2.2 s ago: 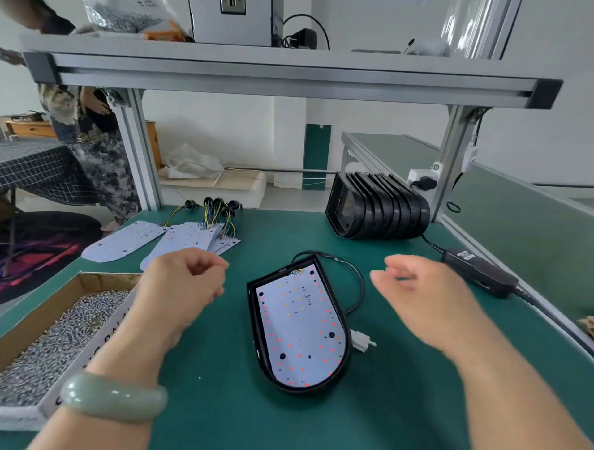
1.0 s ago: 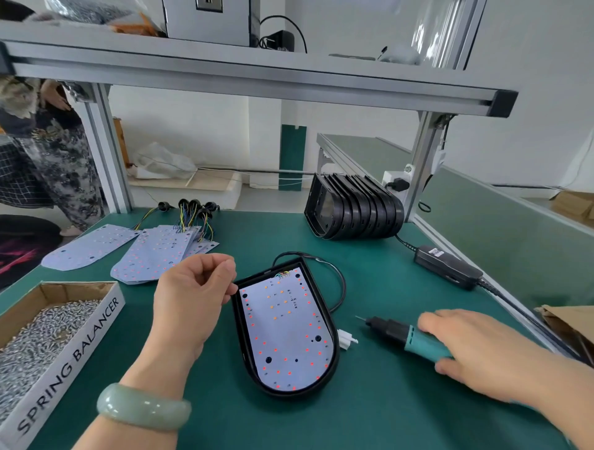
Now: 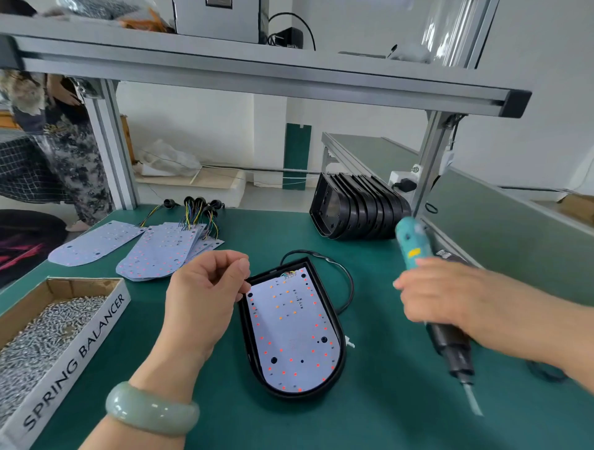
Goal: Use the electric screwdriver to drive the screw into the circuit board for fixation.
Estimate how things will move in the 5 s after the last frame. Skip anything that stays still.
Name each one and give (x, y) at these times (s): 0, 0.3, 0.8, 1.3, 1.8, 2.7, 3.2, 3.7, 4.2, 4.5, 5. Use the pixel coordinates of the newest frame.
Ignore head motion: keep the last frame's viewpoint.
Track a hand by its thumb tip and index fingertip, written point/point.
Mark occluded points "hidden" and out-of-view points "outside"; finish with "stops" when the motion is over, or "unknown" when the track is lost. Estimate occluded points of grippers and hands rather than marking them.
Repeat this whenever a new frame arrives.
teal electric screwdriver: (432, 292) (414, 324) (415, 287) (435, 258) (438, 271) (449, 272) (448, 270) (438, 259) (417, 255) (416, 255) (360, 230)
black enclosure with fitted LED board: (292, 329) (292, 329) (292, 329) (292, 329) (292, 329) (292, 329) (295, 327) (311, 329) stops
small silver screw: hidden hidden hidden hidden (321, 306) (322, 298) (308, 312) (328, 348) (312, 359) stops
left hand: (242, 260)/(247, 262) (246, 264)/(252, 263) (250, 268)/(255, 265) (281, 275)/(288, 280) (309, 298)/(321, 300) (316, 294)/(326, 305) (290, 325)/(272, 328) (289, 329)/(279, 322) (291, 328)/(283, 323) (293, 327)/(284, 324) (284, 319)/(276, 318)
right hand: (414, 302)/(430, 323) (421, 338)/(405, 340) (398, 285)/(404, 291) (421, 229)/(408, 217) (434, 237)/(425, 241) (418, 239)/(424, 250) (416, 238)/(418, 249) (393, 246)/(400, 254) (366, 253)/(369, 249) (363, 254)/(368, 251) (315, 261)/(319, 252)

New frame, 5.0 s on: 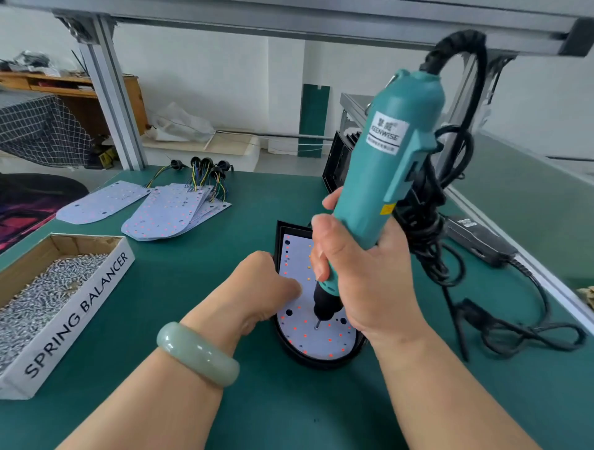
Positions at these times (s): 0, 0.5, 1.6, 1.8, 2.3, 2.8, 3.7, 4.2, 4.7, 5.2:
teal electric screwdriver: (376, 186) (390, 196) (453, 217) (469, 201) (455, 230) (460, 230) (473, 228) (479, 230) (494, 206) (438, 180)
small silver screw: hidden hidden hidden hidden hidden (330, 266) (336, 258) (341, 253) (348, 255) (340, 264)
left hand: (289, 283)/(280, 282) (294, 289)/(284, 285) (99, 265)/(101, 276) (87, 259)/(79, 270) (238, 216)/(238, 210) (319, 264)/(325, 268) (330, 256)/(340, 267) (337, 253)/(335, 239) (313, 281)/(279, 276) (312, 281)/(281, 275)
right hand: (320, 218)/(326, 209) (327, 220)/(335, 203) (432, 190)/(421, 186) (438, 169)/(430, 176) (447, 194)/(433, 201) (462, 191)/(446, 199) (451, 192)/(449, 204) (468, 191)/(461, 206) (461, 172)/(462, 185) (397, 173)/(405, 176)

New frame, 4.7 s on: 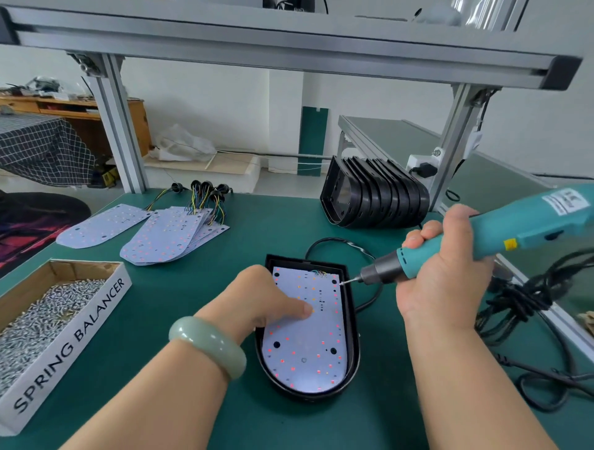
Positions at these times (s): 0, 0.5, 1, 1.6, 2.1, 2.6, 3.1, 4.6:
teal electric screwdriver: (483, 237) (430, 208) (393, 192) (471, 232) (476, 247) (476, 250) (465, 252) (455, 256)
black enclosure with fitted LED board: (307, 327) (307, 327) (307, 323) (289, 328) stops
small silver screw: (343, 283) (336, 290) (333, 291) hidden hidden hidden hidden hidden
small silver screw: hidden hidden hidden hidden hidden hidden (294, 268) (316, 278)
left hand: (309, 307)/(275, 302) (308, 307)/(277, 301) (308, 304)/(274, 299) (275, 265)/(249, 265) unknown
right hand: (449, 203)/(451, 215) (390, 202)/(398, 204) (351, 209)/(364, 210) (423, 208)/(428, 214) (434, 214)/(430, 227) (433, 218)/(434, 232) (437, 216)/(436, 229) (445, 216)/(442, 228)

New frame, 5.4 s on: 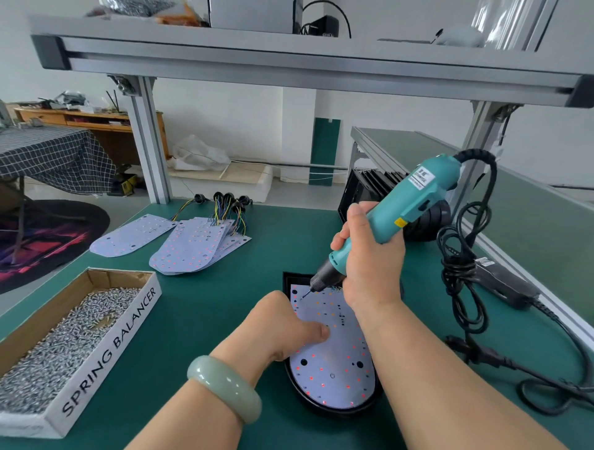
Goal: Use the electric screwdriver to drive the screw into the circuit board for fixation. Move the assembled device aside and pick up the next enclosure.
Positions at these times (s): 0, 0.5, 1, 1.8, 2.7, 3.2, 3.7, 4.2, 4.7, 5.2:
teal electric screwdriver: (388, 219) (334, 197) (327, 202) (481, 298) (464, 321) stops
black enclosure with fitted LED board: (331, 343) (329, 345) (328, 346) (329, 342) (311, 313) (349, 304) hidden hidden hidden hidden
left hand: (323, 326)/(298, 324) (323, 327)/(301, 318) (324, 326)/(298, 319) (323, 328)/(297, 327) (309, 312)/(300, 303) (252, 250)/(273, 278) unknown
right hand: (353, 206)/(359, 209) (293, 208)/(307, 211) (289, 215)/(304, 219) (461, 290)/(472, 294) (358, 286)/(355, 291) (370, 304)/(367, 281) unknown

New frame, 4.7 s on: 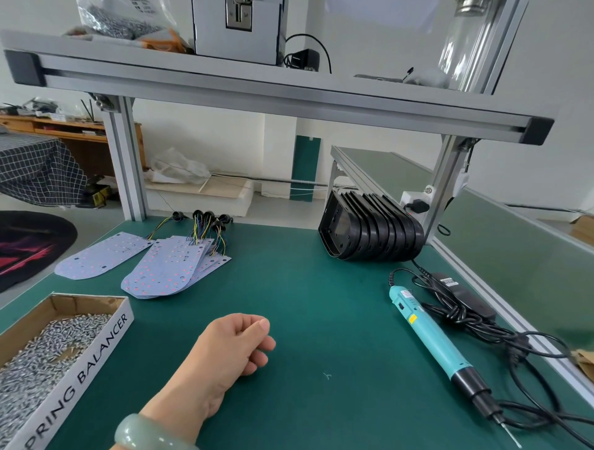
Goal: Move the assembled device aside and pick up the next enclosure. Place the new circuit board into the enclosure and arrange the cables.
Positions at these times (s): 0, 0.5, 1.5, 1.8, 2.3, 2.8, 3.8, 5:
empty black enclosure: (338, 227) (338, 227) (323, 248) (308, 301) (317, 303) (302, 357) stops
white LED circuit board with cable: (163, 267) (163, 267) (163, 267) (163, 267) (178, 258) (265, 280) (276, 315) (325, 308)

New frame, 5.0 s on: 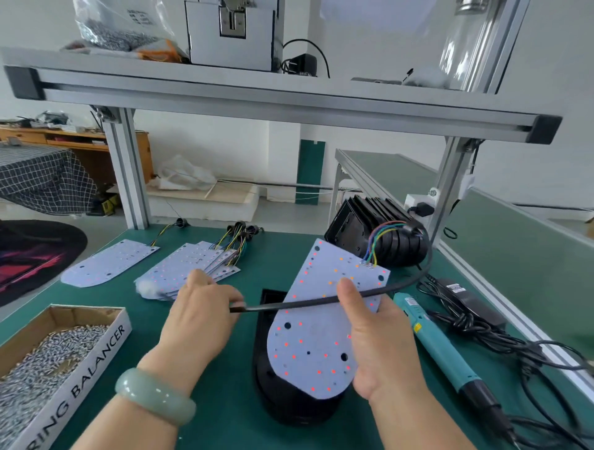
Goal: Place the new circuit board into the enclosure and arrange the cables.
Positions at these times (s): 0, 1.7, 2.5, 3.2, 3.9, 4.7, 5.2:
empty black enclosure: (288, 371) (315, 348) (346, 311) (340, 303) (333, 313) (334, 324) (340, 308)
white LED circuit board with cable: (325, 317) (237, 306) (257, 341) (239, 327) (244, 311) (243, 340) (286, 332)
left hand: (236, 301)/(246, 291) (220, 247)/(242, 273) (262, 274)/(276, 301) (251, 258)/(246, 272) (214, 251)/(224, 258) (237, 260)/(250, 277) (272, 286)/(272, 282)
right hand: (335, 279)/(331, 279) (339, 318)/(337, 322) (372, 288)/(360, 281) (366, 284)/(353, 274) (358, 285)/(344, 281) (347, 286)/(342, 286) (341, 284)/(330, 285)

